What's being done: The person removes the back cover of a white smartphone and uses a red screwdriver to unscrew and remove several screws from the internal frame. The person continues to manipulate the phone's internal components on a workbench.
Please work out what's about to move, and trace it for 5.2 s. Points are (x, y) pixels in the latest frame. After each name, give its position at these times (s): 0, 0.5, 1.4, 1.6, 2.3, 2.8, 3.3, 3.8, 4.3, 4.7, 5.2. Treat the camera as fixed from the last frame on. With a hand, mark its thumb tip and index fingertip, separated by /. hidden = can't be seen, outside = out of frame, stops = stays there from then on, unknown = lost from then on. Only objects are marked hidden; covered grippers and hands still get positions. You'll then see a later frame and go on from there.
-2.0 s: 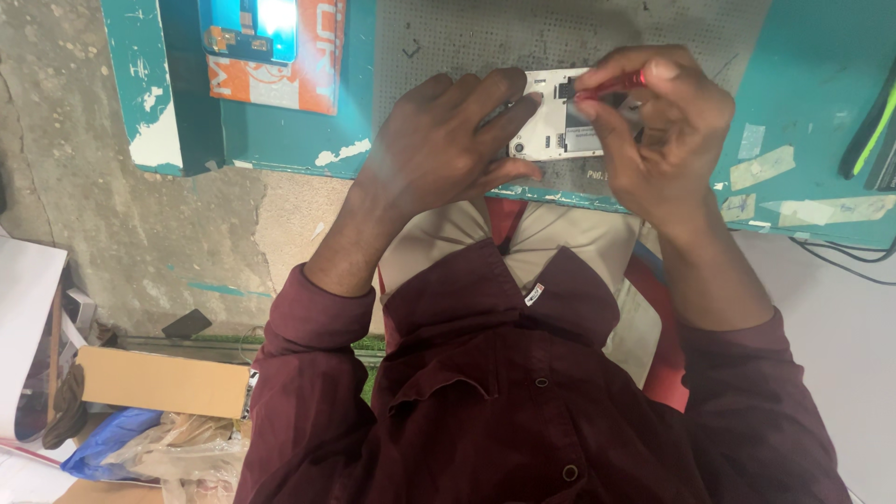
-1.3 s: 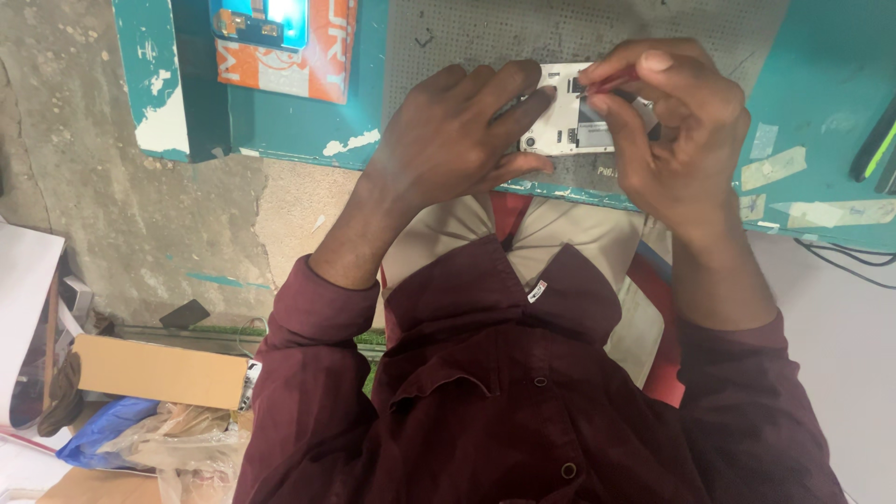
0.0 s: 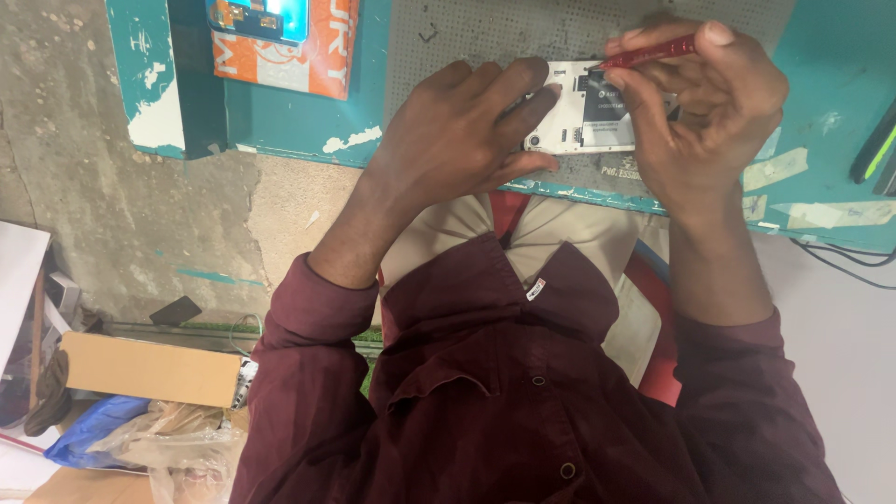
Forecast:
red screwdriver: (647, 55) (641, 60) (630, 34) (655, 13) (645, 8) (647, 6) outside outside outside outside outside
left hand: (551, 171)/(544, 95) (550, 176)/(541, 97) (479, 76)/(502, 33) (490, 73)/(513, 30) (505, 69)/(527, 22) (514, 59)/(531, 16) (511, 56)/(531, 11) (513, 61)/(538, 4) (514, 56)/(533, 8) (512, 62)/(534, 16) (516, 63)/(533, 19)
right hand: (613, 67)/(714, 27) (607, 67)/(700, 33) (621, 40)/outside (628, 24)/outside (616, 32)/outside (614, 36)/outside outside (622, 7)/outside (616, 25)/outside (616, 24)/outside (626, 21)/outside

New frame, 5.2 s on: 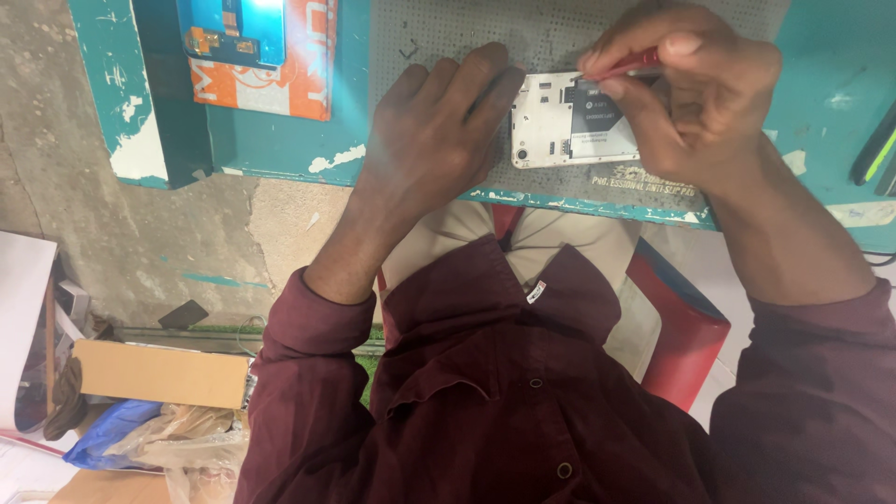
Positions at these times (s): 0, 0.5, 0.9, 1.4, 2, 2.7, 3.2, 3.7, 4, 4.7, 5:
red screwdriver: (627, 64) (622, 62) (622, 62) (615, 68) (589, 81) (558, 94) (547, 95) (517, 102) (526, 88) (520, 77) (523, 68)
left hand: (492, 115)/(506, 77) (493, 115)/(507, 76) (492, 114)/(507, 78) (491, 120)/(505, 84) (479, 128)/(495, 90) (471, 119)/(487, 85) (467, 116)/(480, 84) (455, 124)/(477, 89) (463, 112)/(481, 77) (459, 99)/(467, 71) (462, 102)/(469, 75)
right hand: (597, 81)/(672, 26) (594, 86)/(663, 28) (595, 84)/(668, 32) (589, 95)/(659, 45) (563, 93)/(641, 56) (539, 107)/(592, 74) (530, 104)/(578, 76) (510, 110)/(538, 84) (522, 102)/(551, 69) (514, 81)/(536, 62) (512, 81)/(534, 51)

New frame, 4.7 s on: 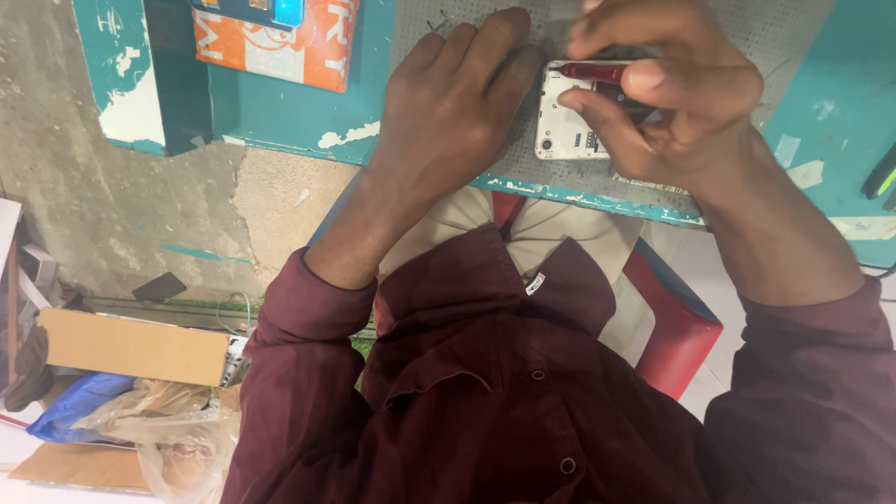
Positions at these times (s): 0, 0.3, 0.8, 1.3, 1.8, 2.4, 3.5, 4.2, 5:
red screwdriver: (591, 71) (598, 62) (602, 50) (596, 65) (603, 50) (597, 60) (603, 57) (607, 55) (630, 137)
left hand: (505, 88)/(519, 59) (507, 92)/(521, 63) (505, 92)/(516, 68) (508, 91)/(524, 57) (509, 97)/(522, 70) (517, 98)/(527, 70) (518, 95)/(533, 68) (531, 100)/(542, 70) (569, 126)/(566, 113)
right hand: (573, 74)/(628, 57) (573, 74)/(628, 46) (578, 68)/(631, 18) (572, 83)/(623, 59) (567, 81)/(656, 27) (566, 88)/(631, 46) (569, 87)/(647, 32) (585, 82)/(654, 36) (602, 135)/(680, 140)

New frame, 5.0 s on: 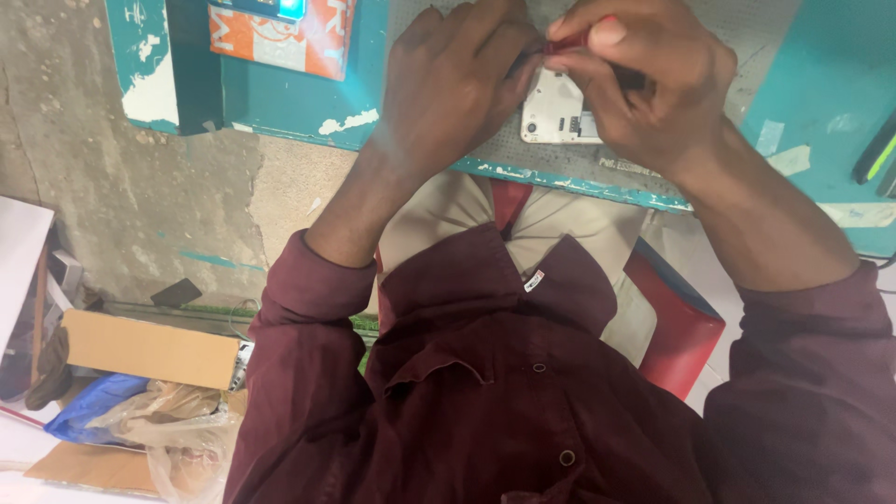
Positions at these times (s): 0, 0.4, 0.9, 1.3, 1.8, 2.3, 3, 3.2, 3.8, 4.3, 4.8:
red screwdriver: (570, 42) (655, 23) (824, 68) (749, 141) (711, 124) (701, 127) (680, 128) (664, 129) (659, 134) (664, 148) (648, 174)
left hand: (529, 61)/(523, 43) (537, 67)/(532, 61) (476, 55)/(471, 43) (489, 43)/(481, 33) (503, 29)/(487, 24) (506, 32)/(491, 27) (498, 33)/(488, 23) (494, 33)/(491, 21) (507, 119)/(542, 93) (511, 134)/(536, 114) (504, 148)/(526, 128)
right hand: (553, 56)/(603, 23) (668, 30)/outside (752, 100)/(894, 55) (694, 143)/(853, 128) (664, 132)/(790, 113) (657, 133)/(775, 117) (643, 123)/(723, 122) (630, 119)/(706, 121) (627, 129)/(677, 137) (639, 137)/(679, 149) (609, 173)/(661, 185)

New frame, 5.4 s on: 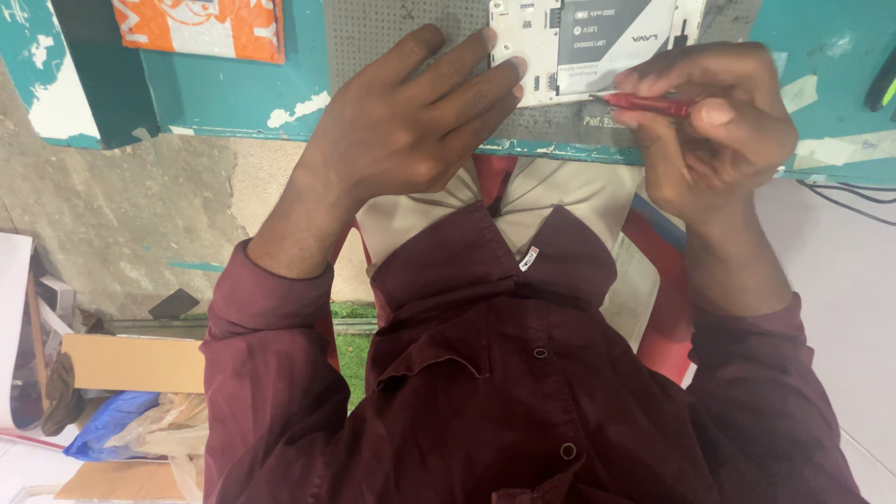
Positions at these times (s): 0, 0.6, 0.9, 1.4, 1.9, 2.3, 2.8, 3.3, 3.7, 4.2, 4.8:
red screwdriver: (647, 104) (645, 106) (649, 109) (653, 110) (661, 113) (682, 124) (689, 131) (701, 115) (697, 115) (785, 102) (770, 102)
left hand: (466, 116)/(496, 90) (459, 125)/(496, 98) (462, 128)/(495, 101) (464, 130)/(500, 101) (504, 138)/(522, 108) (573, 142)/(592, 109) (599, 137)/(609, 127) (613, 130)/(630, 99) (610, 126)/(624, 115) (615, 122)/(617, 113) (558, 67)/(563, 46)
right hand: (624, 106)/(698, 95) (608, 117)/(710, 99) (604, 127)/(706, 103) (615, 121)/(714, 100) (624, 116)/(724, 104) (638, 132)/(752, 121) (656, 137)/(748, 129) (650, 126)/(775, 109) (651, 121)/(763, 106) (726, 105)/(885, 97) (722, 102)/(842, 95)

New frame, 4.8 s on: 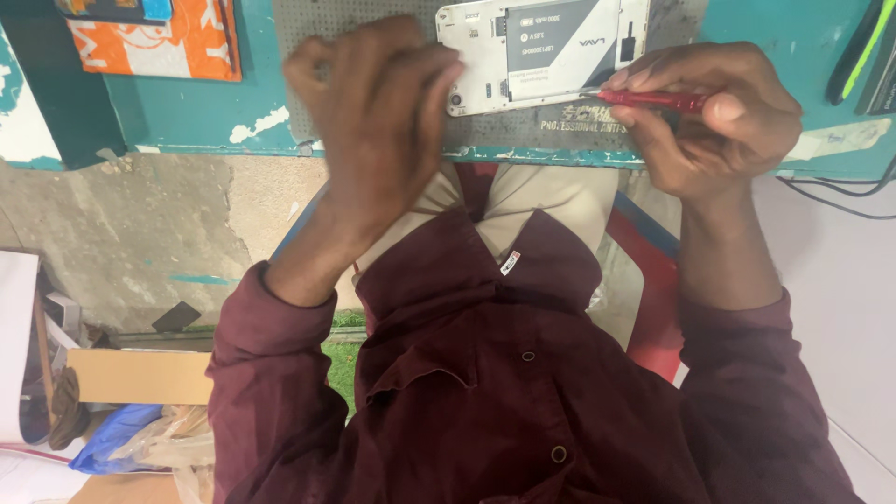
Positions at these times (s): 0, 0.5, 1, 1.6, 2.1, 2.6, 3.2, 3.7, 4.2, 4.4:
red screwdriver: (650, 99) (645, 90) (631, 68) (628, 86) (619, 92) (621, 90) (621, 92) (620, 101) (629, 88) (628, 91)
left hand: (452, 72)/(448, 51) (400, 56)/(396, 31) (395, 44)/(398, 14) (380, 62)/(401, 18) (384, 99)/(416, 42) (396, 123)/(437, 85) (323, 76)/(330, 26) (444, 140)/(452, 118) (449, 138)/(446, 122) (440, 137)/(442, 121)
right hand: (617, 101)/(698, 90) (618, 84)/(691, 80) (598, 61)/(652, 50) (614, 68)/(645, 72) (618, 70)/(653, 78) (589, 95)/(675, 68) (580, 107)/(668, 84) (585, 111)/(668, 90) (586, 96)/(693, 80) (594, 86)/(676, 75)

